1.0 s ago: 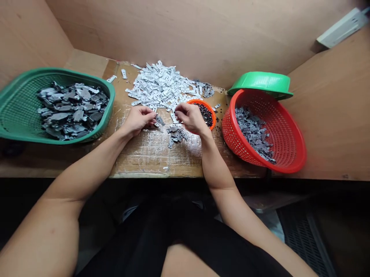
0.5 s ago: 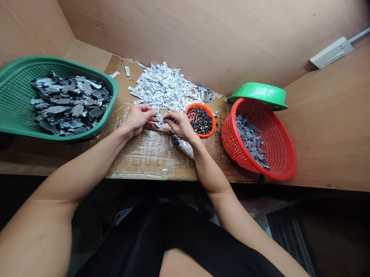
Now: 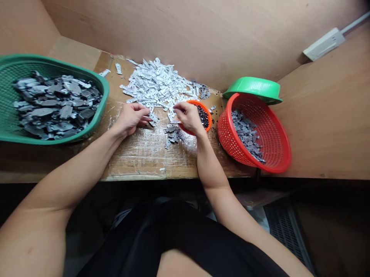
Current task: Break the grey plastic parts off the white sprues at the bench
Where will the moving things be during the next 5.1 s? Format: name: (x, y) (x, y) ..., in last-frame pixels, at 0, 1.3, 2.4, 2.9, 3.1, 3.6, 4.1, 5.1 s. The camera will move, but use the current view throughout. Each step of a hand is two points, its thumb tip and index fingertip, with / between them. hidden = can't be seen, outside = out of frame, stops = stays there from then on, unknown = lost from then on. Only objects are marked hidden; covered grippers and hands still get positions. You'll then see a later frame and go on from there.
grey plastic part: (154, 118) (153, 118) (154, 122) (143, 115) (143, 114) (145, 112) (149, 115) (148, 115)
left hand: (151, 112)/(147, 112) (152, 112)/(147, 112) (156, 119)/(151, 118) (136, 102)/(134, 102) (137, 103)/(135, 103) (141, 106)/(138, 106) (146, 109)/(143, 110) (146, 110)/(142, 110)
right hand: (175, 111)/(172, 113) (165, 115)/(163, 114) (154, 117)/(155, 119) (149, 122)/(151, 125) (154, 120)/(151, 122) (172, 116)/(177, 123) (149, 109)/(156, 121) (147, 112)/(154, 123)

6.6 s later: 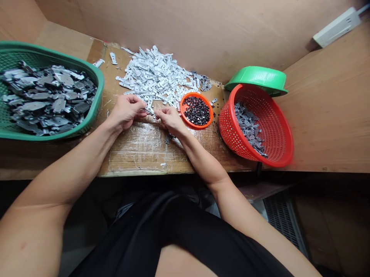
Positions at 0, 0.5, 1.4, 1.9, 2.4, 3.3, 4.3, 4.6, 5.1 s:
grey plastic part: (150, 111) (151, 110) (155, 110) (157, 108) (155, 110) hidden hidden hidden hidden
left hand: (149, 106)/(142, 104) (150, 109)/(140, 103) (160, 113)/(154, 114) (161, 113)/(155, 109) (164, 115)/(155, 116) (97, 79)/(94, 76) (166, 111)/(160, 109) (164, 111)/(162, 110) (159, 107)/(153, 106)
right hand: (146, 108)/(158, 118) (141, 109)/(152, 113) (152, 110)/(159, 118) (153, 109)/(159, 116) (151, 109)/(162, 119) (188, 108)/(187, 109) (193, 106)/(189, 108) (193, 107)/(191, 107) (175, 109)/(175, 109)

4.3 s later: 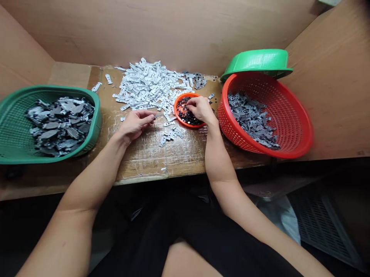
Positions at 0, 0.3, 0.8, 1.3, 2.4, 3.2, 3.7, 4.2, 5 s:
grey plastic part: (154, 117) (158, 116) (153, 117) (152, 120) (145, 115) (155, 123) (155, 122) (144, 115) (147, 116)
white plastic strip: hidden hidden hidden hidden hidden hidden hidden (166, 114) (155, 115)
left hand: (159, 118)/(155, 117) (158, 118)/(156, 117) (153, 115)/(147, 116) (152, 114)/(147, 116) (143, 111)/(139, 112) (155, 116)/(148, 117) (155, 116)/(147, 117) (142, 111)/(135, 110) (144, 112)/(139, 111)
right hand: (188, 107)/(185, 109) (189, 108)/(187, 108) (167, 115)/(167, 115) (156, 122)/(156, 123) (186, 111)/(185, 111) (144, 117)/(154, 117) (146, 114)/(155, 117) (170, 116)/(170, 119) (156, 116)/(157, 117)

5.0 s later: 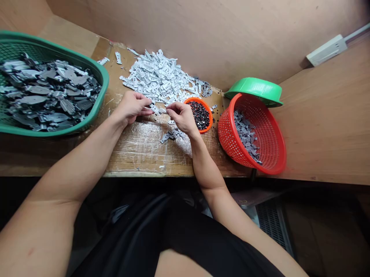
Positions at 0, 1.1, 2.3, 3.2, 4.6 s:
grey plastic part: (155, 109) (156, 112) (157, 112) (157, 112) (165, 108)
left hand: (153, 104)/(148, 101) (157, 106)/(150, 104) (157, 108)/(151, 104) (159, 108)/(153, 106) (168, 106)/(162, 105)
right hand: (165, 111)/(165, 113) (153, 108)/(161, 112) (153, 108)/(162, 112) (154, 113)/(161, 113) (167, 107)/(171, 107)

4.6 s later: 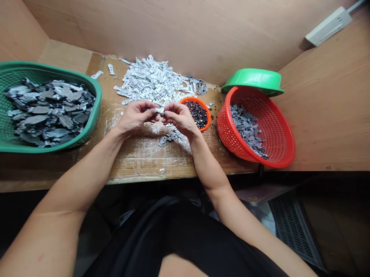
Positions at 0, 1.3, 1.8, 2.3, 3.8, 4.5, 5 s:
grey plastic part: (159, 112) (155, 106) (164, 120) (164, 125) (165, 130) (163, 124) (155, 117)
white plastic strip: (159, 110) (155, 105) (164, 118) (164, 123) (166, 130) (163, 124) hidden
left hand: (162, 109)/(156, 109) (154, 107)/(151, 105) (162, 120)/(162, 118) (163, 125)/(163, 123) (165, 130)/(164, 129) (165, 123)/(160, 115) (159, 115)/(154, 109)
right hand: (159, 111)/(165, 110) (155, 103)/(158, 107) (163, 121)/(167, 121) (163, 128)/(167, 126) (166, 131)/(166, 131) (159, 123)/(165, 128) (152, 115)/(158, 123)

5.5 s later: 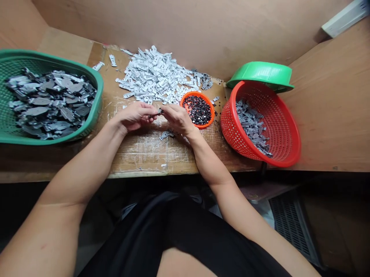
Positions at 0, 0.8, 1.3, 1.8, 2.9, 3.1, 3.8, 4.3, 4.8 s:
grey plastic part: hidden hidden hidden hidden (165, 131) (166, 117) (160, 115) (158, 113) (161, 117)
left hand: (163, 114)/(156, 116) (164, 112)/(160, 113) (170, 116)/(161, 119) (170, 116)/(164, 115) (167, 132)/(168, 132) (168, 119)/(163, 116) (159, 109)/(153, 108) (156, 107)/(151, 107) (161, 111)/(156, 111)
right hand: (161, 112)/(159, 115) (161, 106)/(161, 104) (157, 107)/(169, 117) (160, 107)/(167, 114) (192, 106)/(193, 106) (183, 108)/(185, 108) (165, 113)/(170, 114) (189, 110)/(187, 113) (171, 109)/(170, 113)

